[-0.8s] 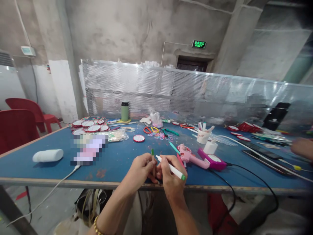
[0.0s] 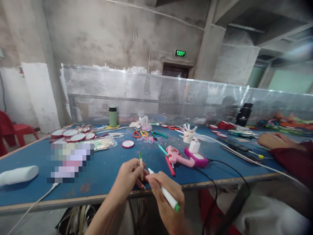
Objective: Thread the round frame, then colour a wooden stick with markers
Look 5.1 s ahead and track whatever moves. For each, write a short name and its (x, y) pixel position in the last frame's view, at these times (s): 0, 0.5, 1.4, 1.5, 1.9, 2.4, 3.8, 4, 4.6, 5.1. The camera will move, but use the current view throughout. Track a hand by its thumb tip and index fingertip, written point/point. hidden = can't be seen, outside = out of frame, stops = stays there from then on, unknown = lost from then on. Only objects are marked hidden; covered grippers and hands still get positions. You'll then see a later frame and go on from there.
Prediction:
white marker with green end: (164, 191) (183, 158) (157, 148) (157, 149) (154, 151) stops
pink marker: (170, 166) (170, 166) (170, 166) (170, 166) (170, 166) (169, 166) (172, 169) (169, 158) (158, 161) (155, 165)
right hand: (154, 177)/(148, 181) (184, 152)/(172, 144) (156, 147)/(158, 144) (156, 148)/(157, 144) (161, 145)/(164, 145) (171, 172)/(177, 175) (167, 164)/(166, 166) (166, 155)/(160, 153) (152, 153)/(148, 153) (147, 157)/(146, 162)

